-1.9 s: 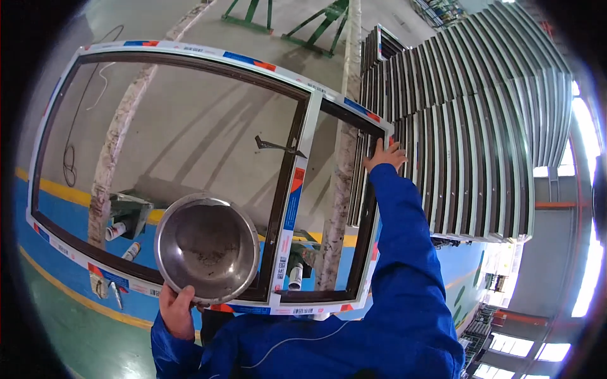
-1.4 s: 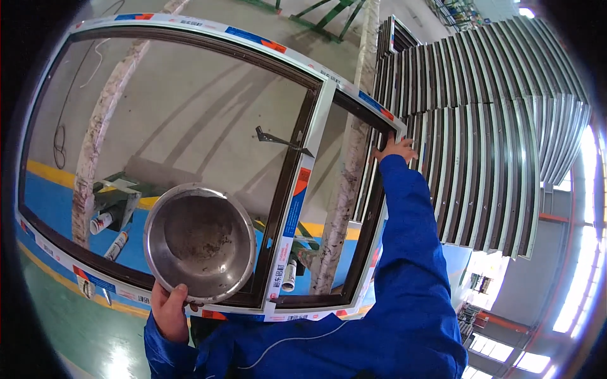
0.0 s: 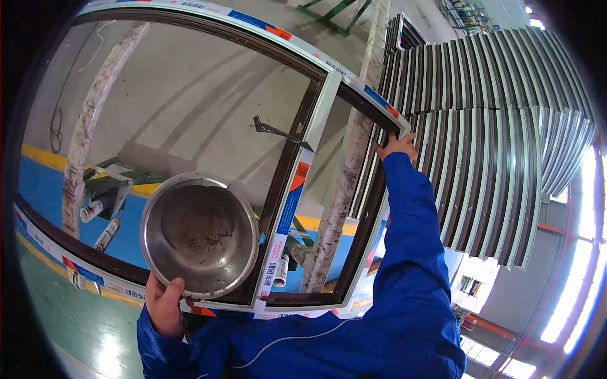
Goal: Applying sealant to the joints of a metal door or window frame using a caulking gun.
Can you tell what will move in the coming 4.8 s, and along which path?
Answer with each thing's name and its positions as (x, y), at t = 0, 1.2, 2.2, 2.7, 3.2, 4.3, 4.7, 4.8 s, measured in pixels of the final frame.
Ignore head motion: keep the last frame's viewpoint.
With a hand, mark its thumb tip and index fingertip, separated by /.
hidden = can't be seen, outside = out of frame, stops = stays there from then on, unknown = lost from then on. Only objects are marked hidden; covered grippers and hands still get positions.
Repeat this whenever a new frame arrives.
stainless steel bowl: (199, 236) (155, 269) (130, 290) (128, 267) (127, 238) (123, 236) (128, 231) (128, 230)
left hand: (177, 280)/(175, 264) (145, 304)/(144, 288) (127, 315)/(127, 298) (125, 309)/(124, 289) (123, 283)/(125, 266) (118, 279)/(122, 262) (122, 276)/(124, 259) (122, 276)/(124, 257)
right hand: (377, 147)/(395, 132) (240, 303)/(187, 271) (283, 267)/(264, 218) (337, 93)/(339, 82) (330, 75)/(356, 86) (334, 81)/(352, 78) (338, 83)/(347, 76) (345, 84)/(339, 77)

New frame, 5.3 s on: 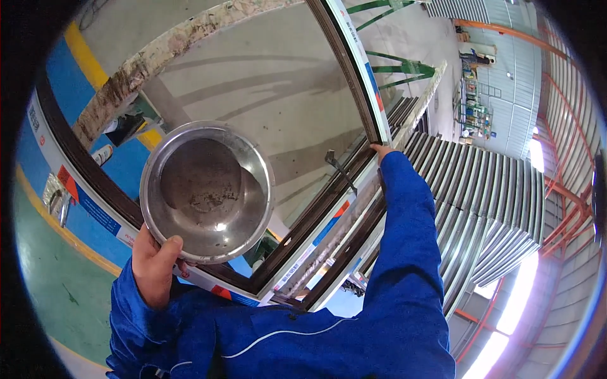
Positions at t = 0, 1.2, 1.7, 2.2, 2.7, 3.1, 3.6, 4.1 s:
stainless steel bowl: (207, 191) (211, 199) (213, 203) (211, 205) (208, 204) (209, 204) (205, 204) (206, 208)
left hand: (175, 238)/(177, 217) (180, 244)/(180, 223) (183, 249)/(184, 227) (182, 250)/(182, 230) (179, 250)/(180, 231) (179, 249)/(181, 231) (177, 249)/(178, 229) (175, 254)/(176, 233)
right hand: (381, 163)/(370, 145) (374, 163)/(366, 145) (379, 160)/(369, 143) (382, 156)/(372, 141) (373, 144)/(383, 148) (384, 152)/(381, 145) (384, 150)/(383, 145) (392, 165)/(397, 145)

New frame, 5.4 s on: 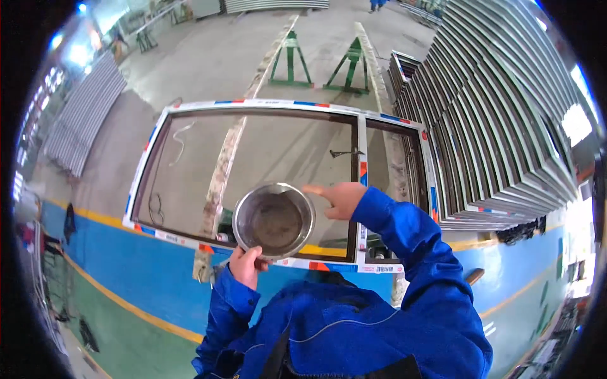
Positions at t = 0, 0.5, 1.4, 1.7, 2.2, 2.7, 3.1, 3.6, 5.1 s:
stainless steel bowl: (274, 221) (291, 200) (290, 198) (291, 199) (296, 196) (294, 196) (291, 198) (292, 195) (292, 202)
left hand: (258, 249)/(261, 244) (277, 228)/(280, 227) (280, 225)/(284, 224) (280, 225)/(286, 226) (286, 222)/(290, 222) (286, 222)/(289, 221) (282, 224)/(284, 223) (284, 222)/(287, 220) (284, 227)/(288, 229)
right hand: (333, 208)/(308, 187) (363, 139)/(374, 134) (352, 122)/(352, 120) (351, 123)/(352, 120) (354, 126)/(356, 123) (352, 125)/(354, 122) (360, 125)/(359, 124) (353, 126)/(355, 122) (365, 139)/(360, 130)

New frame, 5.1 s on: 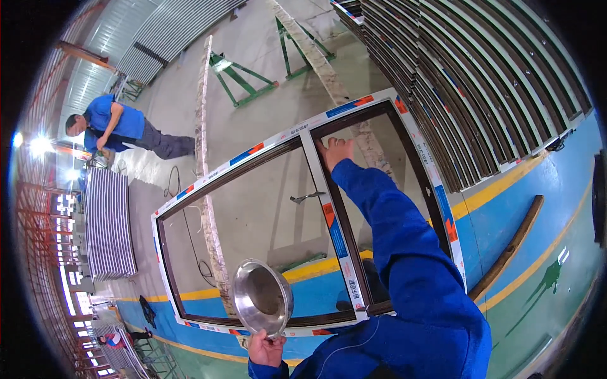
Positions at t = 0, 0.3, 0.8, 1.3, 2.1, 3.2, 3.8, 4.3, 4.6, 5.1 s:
stainless steel bowl: (262, 299) (261, 301) (263, 301) (258, 309) (255, 376) outside outside outside (184, 370) (171, 359)
left hand: (260, 330)/(266, 328) (261, 333)/(267, 328) (265, 335)/(266, 325) (267, 335)/(270, 333) outside outside outside outside outside/(193, 378) (179, 367)/(179, 363)
right hand: (329, 150)/(320, 140) (333, 149)/(326, 138) (324, 142)/(322, 135) (340, 132)/(330, 120) outside/(254, 375) outside outside outside (177, 357)/(170, 350) (188, 297)/(181, 285)

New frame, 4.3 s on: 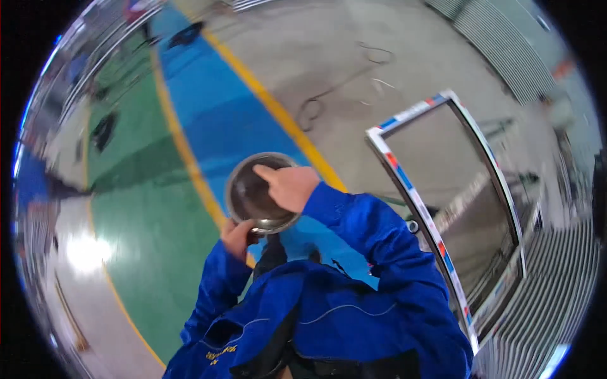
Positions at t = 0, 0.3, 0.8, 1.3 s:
stainless steel bowl: (266, 192) (278, 147) (286, 113) (268, 118)
left hand: (251, 221)/(253, 216) (257, 167)/(260, 169) (273, 131)/(278, 128) (259, 139)/(262, 136)
right hand: (277, 184)/(264, 169) (334, 141)/(336, 122) (400, 145)/(412, 136) (395, 150)/(401, 138)

